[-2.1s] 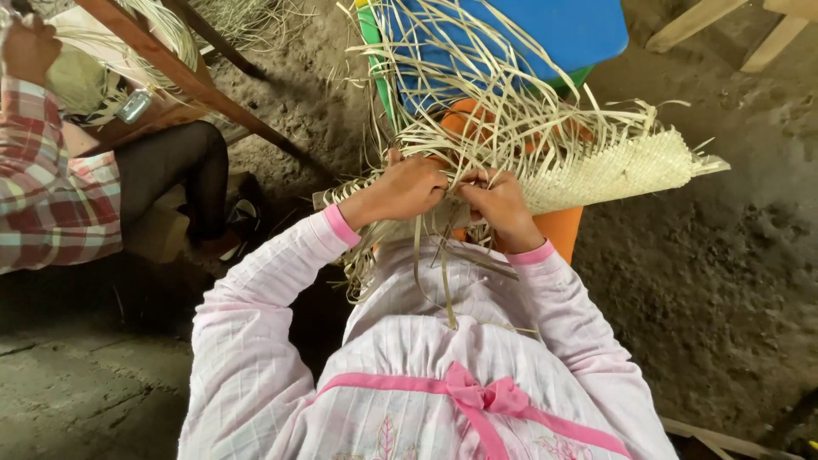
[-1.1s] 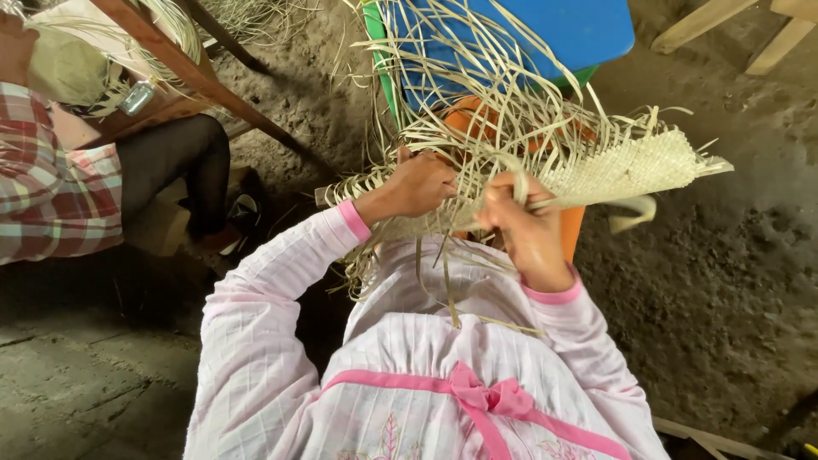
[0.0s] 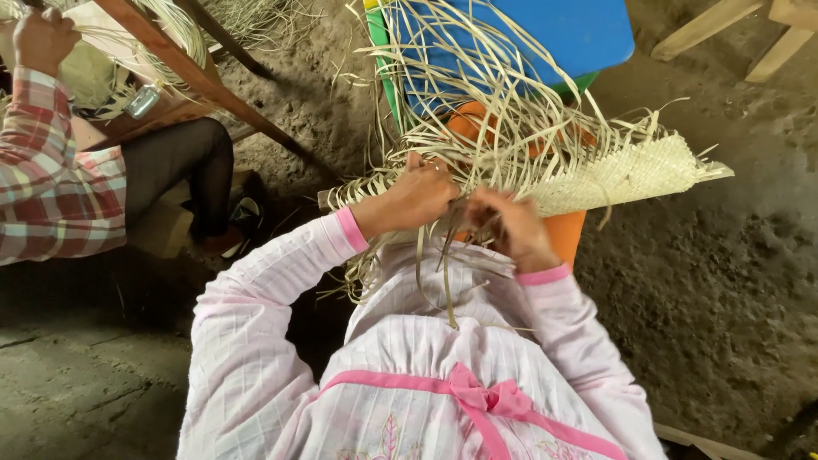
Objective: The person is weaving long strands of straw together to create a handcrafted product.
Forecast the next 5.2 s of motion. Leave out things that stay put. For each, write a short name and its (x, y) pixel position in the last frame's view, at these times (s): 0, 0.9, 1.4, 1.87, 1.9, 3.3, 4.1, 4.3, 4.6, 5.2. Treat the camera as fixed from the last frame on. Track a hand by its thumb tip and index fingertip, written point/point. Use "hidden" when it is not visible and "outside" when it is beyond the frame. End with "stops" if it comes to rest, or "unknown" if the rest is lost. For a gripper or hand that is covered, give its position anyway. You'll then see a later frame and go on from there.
left hand: (443, 206)/(436, 208) (447, 203)/(435, 209) (459, 204)/(441, 210) (459, 205)/(445, 206) (459, 204)/(444, 208) (452, 205)/(439, 209) (459, 202)/(442, 208) (465, 203)/(447, 211) stops
right hand: (473, 192)/(470, 204) (473, 198)/(477, 196) (444, 229)/(448, 222) (467, 210)/(468, 211) (466, 213)/(466, 213) (480, 200)/(480, 211) (457, 229)/(462, 227) (450, 231)/(454, 224) (451, 234)/(452, 224) (444, 238)/(448, 226)

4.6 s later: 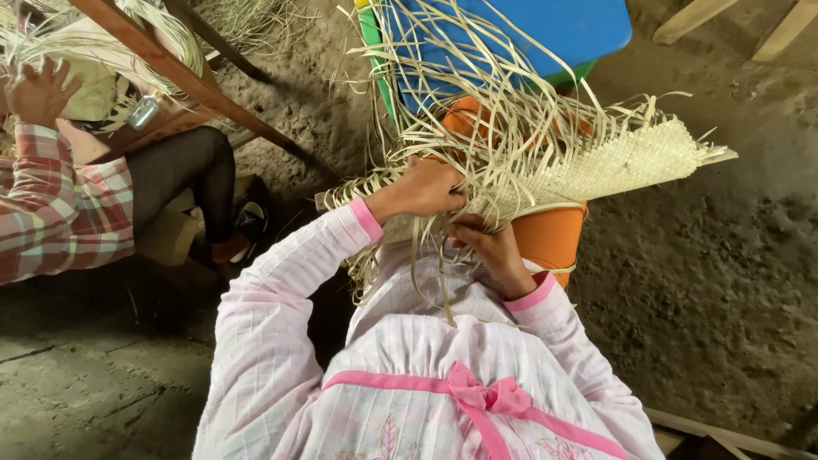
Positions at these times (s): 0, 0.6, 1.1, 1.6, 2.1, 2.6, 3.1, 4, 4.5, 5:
right hand: (447, 230)/(448, 219) (440, 233)/(444, 221) (469, 245)/(468, 225) (459, 219)/(454, 223) (458, 218)/(459, 224) (549, 210)/(536, 193) (477, 212)/(485, 204) (467, 196)/(481, 209) (480, 206)/(476, 194) (482, 192)/(490, 186)

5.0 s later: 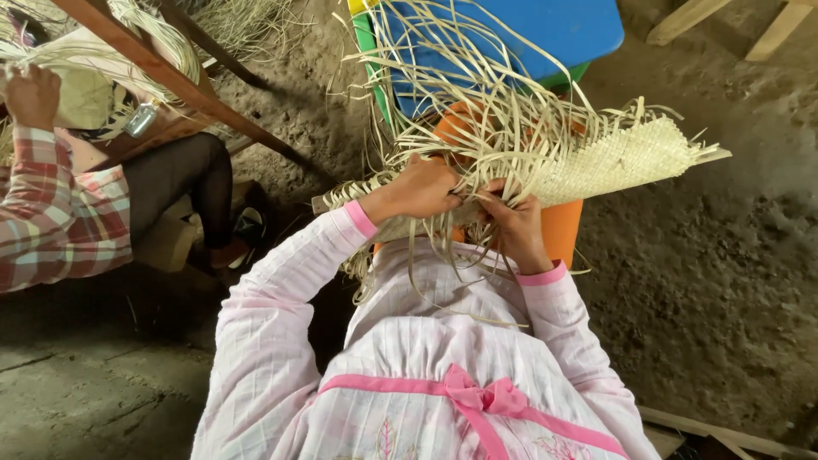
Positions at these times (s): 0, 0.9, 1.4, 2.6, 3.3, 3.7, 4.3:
partly woven straw mat with loose strands: (546, 176) (547, 176) (550, 172) (532, 184) (525, 180) (530, 179) (522, 183)
left hand: (456, 203)/(447, 202) (494, 175)/(491, 166) (458, 203)/(437, 198) (466, 201)/(448, 202) (452, 197)/(440, 195) (452, 191)/(443, 195) (467, 188)/(453, 193)
right hand: (477, 192)/(485, 186) (469, 193)/(475, 189) (495, 179)/(502, 176) (451, 230)/(457, 223) outside/(752, 263) outside (464, 229)/(469, 200)

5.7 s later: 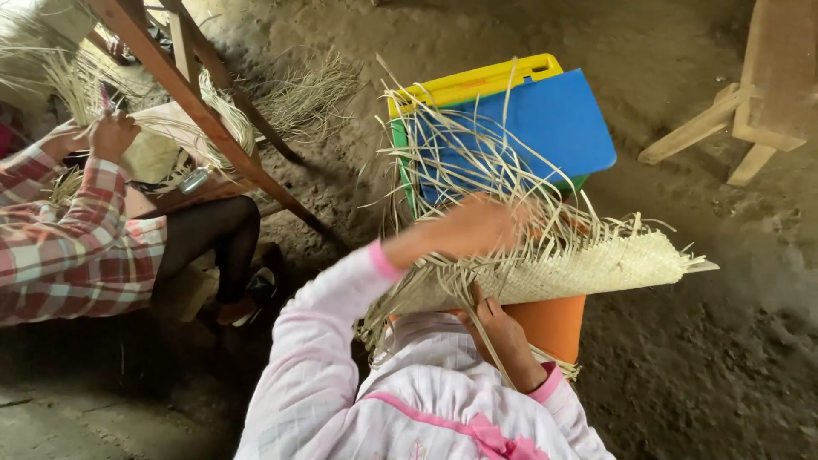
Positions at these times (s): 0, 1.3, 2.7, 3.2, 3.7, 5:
left hand: (495, 218)/(522, 221) (479, 267)/(482, 270) (498, 213)/(507, 222) unknown
right hand: (460, 319)/(475, 286) (477, 311)/(475, 298) (487, 280)/(488, 280) (487, 285)/(487, 282) (483, 283)/(482, 271) (486, 286)/(486, 286)

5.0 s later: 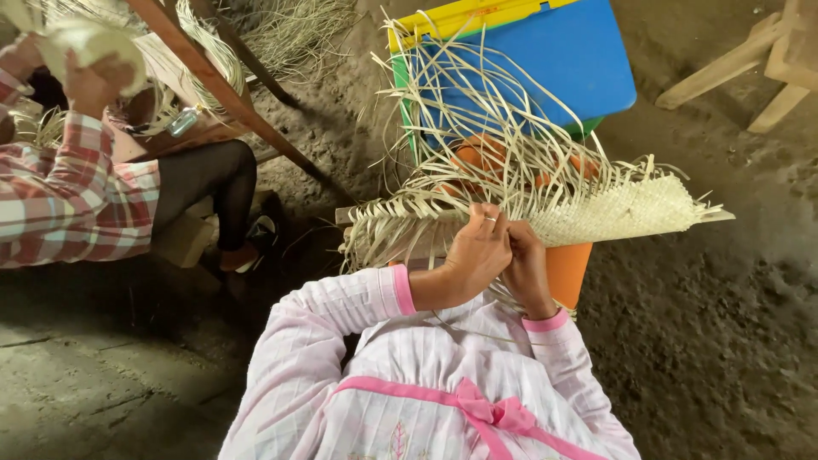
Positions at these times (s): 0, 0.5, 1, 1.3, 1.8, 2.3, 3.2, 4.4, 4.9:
left hand: (491, 243)/(491, 231) (382, 195)/(387, 188) (296, 134)/(337, 134) (458, 201)/(448, 205) (490, 205)/(477, 190) (502, 189)/(500, 176) (505, 162)/(496, 168) (450, 207)/(440, 214) (452, 204)/(448, 210)
right hand: (491, 238)/(492, 238) (485, 237)/(485, 237) (486, 234)/(495, 221) (507, 222)/(511, 216) (491, 231)/(494, 224) (486, 239)/(488, 228) (485, 239)/(484, 229) (473, 195)/(468, 201) (462, 200)/(463, 194)

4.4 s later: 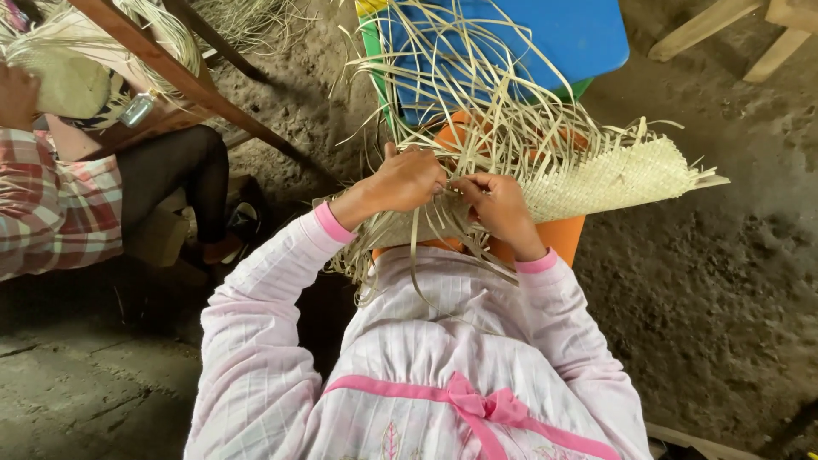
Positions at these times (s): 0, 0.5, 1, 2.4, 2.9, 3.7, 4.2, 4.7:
right hand: (458, 181)/(452, 186) (445, 188)/(446, 180) (447, 179)/(454, 168) (434, 218)/(437, 215) (451, 209)/(451, 211) (446, 212)/(444, 216) (473, 188)/(469, 187) (462, 191)/(462, 185)

